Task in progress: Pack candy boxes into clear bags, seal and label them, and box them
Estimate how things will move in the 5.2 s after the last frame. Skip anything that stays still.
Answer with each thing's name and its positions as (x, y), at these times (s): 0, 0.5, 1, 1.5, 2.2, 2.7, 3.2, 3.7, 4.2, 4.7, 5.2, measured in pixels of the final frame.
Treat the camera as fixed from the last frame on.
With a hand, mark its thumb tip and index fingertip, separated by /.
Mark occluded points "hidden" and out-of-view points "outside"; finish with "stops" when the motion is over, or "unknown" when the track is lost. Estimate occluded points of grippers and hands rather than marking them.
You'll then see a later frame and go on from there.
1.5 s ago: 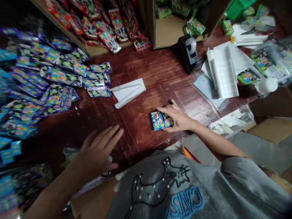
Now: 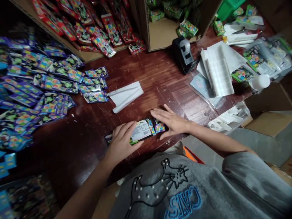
clear bag with green printed card: (136, 132) (137, 131) (135, 132) (128, 135) (128, 135) (128, 135) (128, 135) (139, 133) (143, 131) (143, 132) (146, 129)
red candy box: (104, 46) (104, 46) (104, 46) (106, 46) (157, 113) (165, 121) (164, 121) (156, 126) hidden hidden hidden
green candy box: (188, 28) (188, 28) (188, 28) (183, 26) (184, 108) (178, 115) (175, 120) (165, 126) (161, 124) (160, 122) (159, 119)
left hand: (140, 137)/(138, 122) (143, 137)/(140, 121) (141, 135)/(137, 118) (115, 53)/(99, 32) (154, 114)/(159, 104) (166, 116)/(159, 106) (166, 130)/(163, 106) (146, 138)/(141, 121) (149, 137)/(146, 121) (148, 135)/(145, 119) (153, 131)/(141, 114)
right hand: (159, 138)/(151, 114) (159, 133)/(147, 114) (157, 126)/(155, 100) (177, 24)/(185, 15) (178, 117)/(180, 98) (176, 127)/(175, 99) (171, 129)/(163, 108) (160, 134)/(151, 117) (165, 133)/(154, 115) (164, 128)/(154, 111) (160, 131)/(152, 107)

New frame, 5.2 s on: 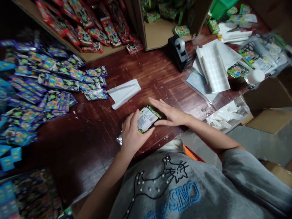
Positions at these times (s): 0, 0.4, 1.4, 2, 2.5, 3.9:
clear bag with green printed card: (142, 122) (139, 133) (127, 129) (131, 128) (133, 133) (133, 133)
white label backing sheet: (124, 93) (124, 93) (124, 93) (128, 60) (129, 108) (138, 113)
left hand: (151, 127)/(139, 110) (139, 122)/(133, 110) (122, 118)/(124, 119) (126, 116)/(127, 116) (99, 84)/(109, 87) (123, 99)/(117, 90)
right hand: (156, 125)/(148, 102) (145, 117)/(141, 113) (127, 114)/(131, 114) (132, 68)/(138, 54) (141, 118)/(139, 121) (115, 95)/(120, 94)

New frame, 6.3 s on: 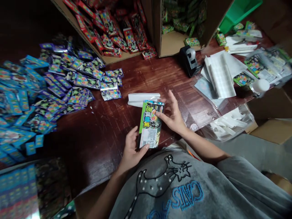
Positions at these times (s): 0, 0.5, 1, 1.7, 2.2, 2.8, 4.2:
clear bag with green printed card: (151, 124) (148, 140) (144, 143) (142, 145) (137, 155) outside outside
left hand: (147, 144)/(136, 127) (137, 130)/(139, 127) (137, 131)/(136, 130) (138, 136)/(135, 134) (128, 146)/(129, 142) outside outside
right hand: (156, 113)/(168, 90) (154, 128)/(154, 109) (146, 129)/(147, 105) (144, 135)/(145, 130) (135, 140)/(132, 139) unknown

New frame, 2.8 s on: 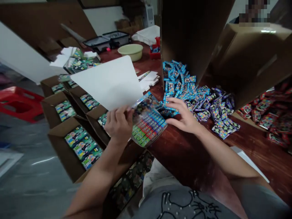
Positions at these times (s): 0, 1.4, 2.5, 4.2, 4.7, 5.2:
clear bag with green printed card: (144, 108) (137, 112) hidden hidden hidden hidden
green display box with lid: (147, 123) (147, 123) (145, 129) (149, 133) (146, 128) (146, 128)
left hand: (134, 112)/(127, 109) (136, 114)/(134, 116) (130, 126)/(129, 119) (140, 130)/(137, 117) (149, 145)/(152, 132) (152, 147)/(153, 134)
right hand: (166, 123)/(163, 107) (147, 107)/(146, 108) (148, 115)/(148, 108) (168, 120)/(163, 104) (167, 130)/(157, 129) (165, 130)/(156, 131)

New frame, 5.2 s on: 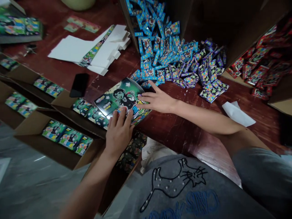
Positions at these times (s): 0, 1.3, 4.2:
green display box with lid: (123, 105) (124, 103) (142, 111)
left hand: (134, 124)/(132, 110) (132, 126)/(133, 111) (160, 123)/(153, 105)
right hand: (147, 103)/(136, 106) (149, 107)/(138, 109) outside

